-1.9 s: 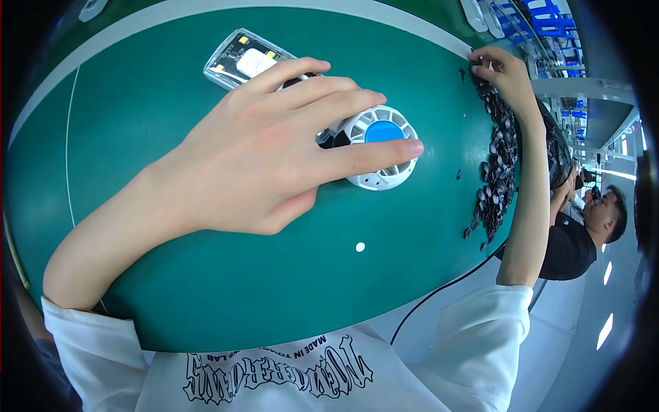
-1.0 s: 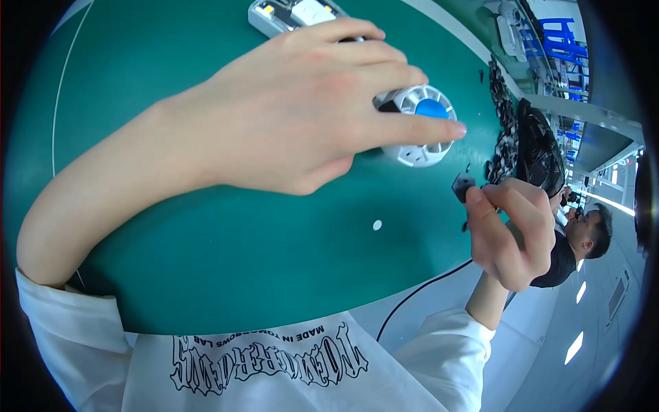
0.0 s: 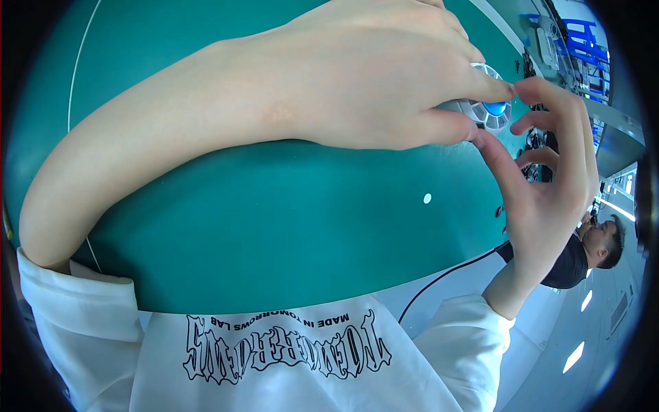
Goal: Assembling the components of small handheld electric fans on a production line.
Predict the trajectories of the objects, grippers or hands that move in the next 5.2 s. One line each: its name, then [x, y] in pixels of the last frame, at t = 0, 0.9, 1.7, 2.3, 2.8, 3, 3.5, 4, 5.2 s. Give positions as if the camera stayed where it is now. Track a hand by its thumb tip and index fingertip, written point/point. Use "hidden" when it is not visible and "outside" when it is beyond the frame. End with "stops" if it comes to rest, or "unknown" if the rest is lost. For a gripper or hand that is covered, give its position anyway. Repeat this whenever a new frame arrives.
handheld fan with white ball head and clear handle: [479, 108] [448, 97] [407, 96] [423, 130] [413, 116] [392, 111] [386, 89] [392, 92] [425, 88]
small black pentagon piece: [480, 128] [462, 123] hidden hidden hidden hidden [358, 79] [363, 77] [384, 74]
small black pentagon piece: hidden hidden hidden [469, 190] [433, 129] [426, 125] [398, 130] [407, 121] [428, 111]
left hand: [459, 130]/[502, 80] [462, 115]/[538, 118] [358, 118]/[451, 83] [374, 142]/[463, 105] [392, 124]/[451, 84] [380, 126]/[428, 83] [378, 119]/[414, 81] [372, 119]/[429, 71] [398, 101]/[464, 95]
right hand: [490, 129]/[518, 84] [434, 116]/[452, 37] [513, 152]/[521, 148] [458, 200]/[477, 200] [445, 140]/[456, 120] [435, 131]/[450, 115] [418, 129]/[441, 96] [403, 129]/[447, 39] [389, 124]/[418, 37]

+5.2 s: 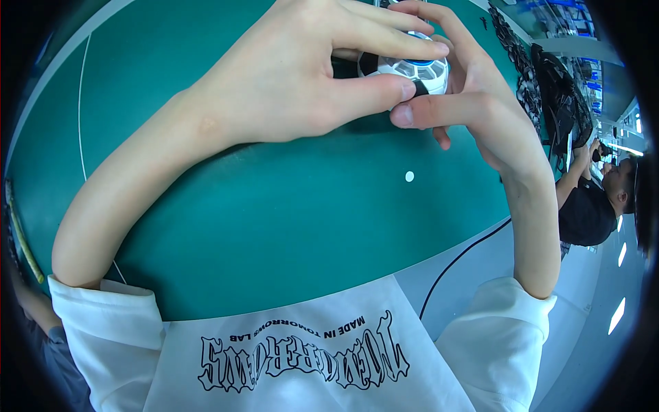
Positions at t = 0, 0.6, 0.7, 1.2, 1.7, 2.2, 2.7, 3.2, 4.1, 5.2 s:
handheld fan with white ball head and clear handle: [410, 68] [398, 62] [403, 61] [394, 117] [411, 63] [383, 59] [366, 66] [369, 62] [384, 65] [420, 57]
small black pentagon piece: [419, 89] [406, 81] [407, 83] hidden hidden hidden hidden hidden [344, 47] [335, 37]
small black pentagon piece: hidden hidden hidden [508, 120] [503, 147] [424, 89] [400, 114] [381, 102] [379, 83] [370, 73]
left hand: [388, 87]/[446, 64] [380, 86]/[436, 49] [382, 87]/[430, 49] [335, 181]/[379, 117] [357, 85]/[409, 39] [344, 93]/[399, 22] [327, 104]/[379, 33] [331, 97]/[382, 30] [290, 76]/[336, 15] [328, 83]/[383, 27]
right hand: [383, 110]/[394, 22] [405, 95]/[395, 21] [489, 100]/[480, 38] [513, 128]/[517, 119] [495, 145]/[505, 145] [430, 110]/[436, 83] [397, 135]/[406, 111] [379, 119]/[390, 87] [391, 84]/[409, 22] [500, 65]/[497, 34]

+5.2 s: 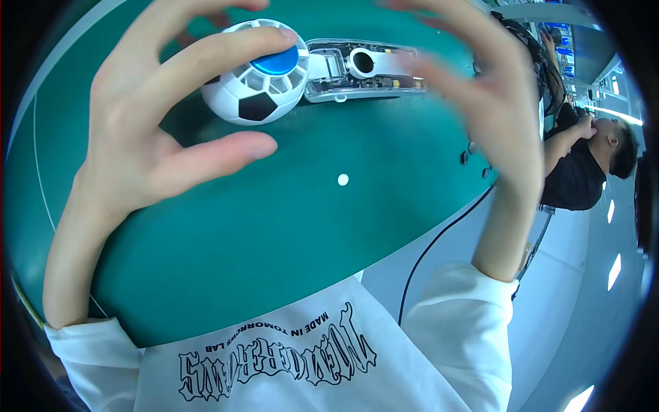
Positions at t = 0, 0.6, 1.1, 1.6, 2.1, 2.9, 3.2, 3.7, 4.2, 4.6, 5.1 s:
handheld fan with white ball head and clear handle: [312, 70] [322, 132] [248, 110] [252, 109] [226, 131] [217, 153] [217, 153] [223, 144] [226, 147] [227, 139] [222, 135]
small black pentagon piece: [256, 106] [244, 111] [223, 90] hidden hidden [191, 112] [191, 110] [191, 102] [188, 103] [197, 94] [191, 92]
small black pentagon piece: hidden [466, 107] [316, 104] [301, 118] [279, 106] [275, 127] [274, 129] [314, 70] [318, 73] [244, 109] [241, 98]
left hand: [218, 129]/[261, 50] [194, 136]/[214, 68] [192, 108]/[199, 42] [212, 118]/[217, 52] [198, 120]/[208, 55] [196, 141]/[200, 82] [194, 141]/[201, 80] [188, 135]/[203, 70] [200, 119]/[220, 64] [200, 105]/[216, 70] [201, 88]/[207, 57]
right hand: [429, 49]/[423, 12] [465, 111]/[469, 103] [337, 114]/[325, 78] [329, 132]/[302, 97] [302, 109]/[278, 85] [289, 126]/[277, 112] [287, 129]/[276, 120] [327, 67]/[326, 61] [332, 79]/[325, 66] [264, 112]/[259, 96] [265, 97]/[265, 60]

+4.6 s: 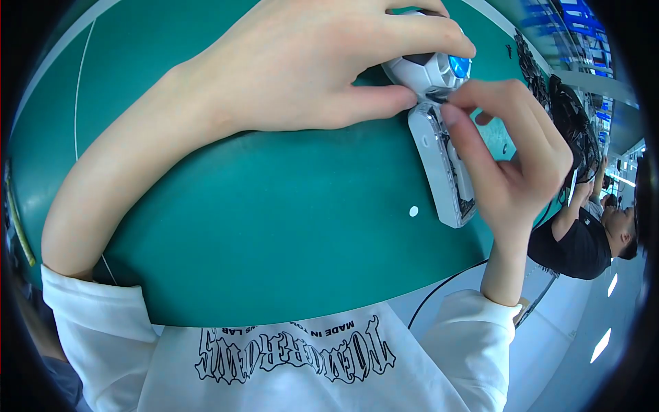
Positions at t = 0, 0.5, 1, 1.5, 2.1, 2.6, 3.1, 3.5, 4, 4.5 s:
handheld fan with white ball head and clear handle: [432, 118] [437, 113] [433, 129] [460, 123] [485, 98] outside hidden hidden hidden hidden
handheld fan with white ball head and clear handle: hidden hidden hidden hidden hidden hidden [517, 129] [451, 140] [456, 133] [566, 144]
small black pentagon piece: [417, 59] [414, 53] [395, 55] hidden hidden hidden hidden hidden hidden hidden
small black pentagon piece: [438, 98] [446, 87] [425, 93] [450, 87] hidden hidden hidden hidden hidden hidden
small black pentagon piece: hidden hidden hidden hidden hidden hidden hidden hidden [542, 128] [542, 146]
left hand: [397, 69]/[472, 58] [414, 55]/[473, 42] [409, 72]/[467, 64] [413, 77]/[463, 31] [454, 90]/[505, 61] [439, 122]/[469, 106] [435, 63]/[473, 14] [420, 109]/[459, 16] [405, 70]/[454, 10] [432, 125]/[508, 68]
right hand: [454, 109]/[466, 95] [445, 95]/[466, 66] [401, 105]/[414, 33] [419, 96]/[438, 27] [458, 123]/[481, 29] outside [432, 154]/[474, 100] [553, 143]/[555, 131] [542, 133]/[545, 127] [548, 155]/[560, 152]

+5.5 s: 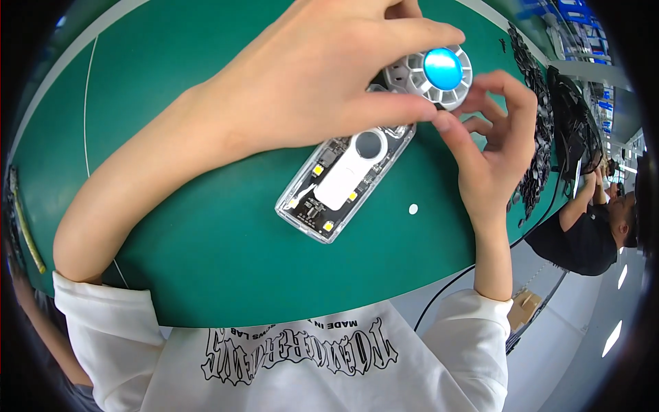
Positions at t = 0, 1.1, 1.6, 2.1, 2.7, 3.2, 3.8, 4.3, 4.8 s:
handheld fan with white ball head and clear handle: [379, 134] [431, 142] [441, 140] hidden hidden hidden hidden [474, 139] [480, 140]
small black pentagon piece: hidden hidden hidden [518, 203] [503, 203] [476, 137] [471, 141] [467, 144] [452, 145]
left hand: [420, 98]/[479, 38] [397, 83]/[442, 12] [423, 109]/[479, 41] unknown
right hand: [435, 111]/[474, 84] [416, 107]/[430, 43] [416, 108]/[432, 30] [522, 211]/[523, 200] [500, 208]/[515, 213] [492, 149]/[501, 123] [444, 159]/[470, 69] [441, 146]/[456, 55] [545, 142]/[549, 117]

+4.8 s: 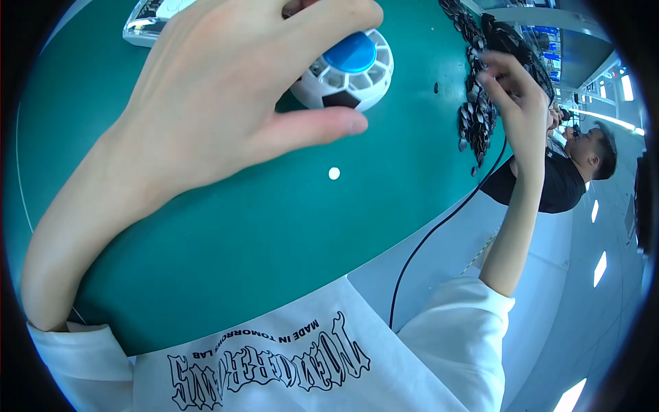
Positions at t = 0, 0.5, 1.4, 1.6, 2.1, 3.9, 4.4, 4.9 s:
handheld fan with white ball head and clear handle: [324, 70] [332, 84] [337, 91] [341, 91] [334, 79] [325, 53] [355, 79] [391, 62]
small black pentagon piece: [341, 100] [295, 85] [313, 93] [318, 91] [307, 88] hidden hidden hidden
small black pentagon piece: hidden [471, 91] [395, 151] [380, 119] [370, 100] hidden hidden hidden
small black pentagon piece: hidden hidden hidden hidden hidden [455, 103] [455, 130] [344, 132]
left hand: [282, 96]/[322, 15] [187, 105]/[211, 30] [198, 101]/[214, 28] [215, 97]/[235, 22] [234, 100]/[257, 19] [189, 104]/[222, 51] [46, 167]/[46, 148] [53, 106]/[59, 88]
right hand: [480, 82]/[479, 54] [473, 95]/[481, 88] [392, 169]/[403, 153] [381, 140]/[396, 113] [360, 124]/[388, 55] [456, 111]/[460, 101] [455, 122]/[462, 112] [362, 140]/[353, 118]

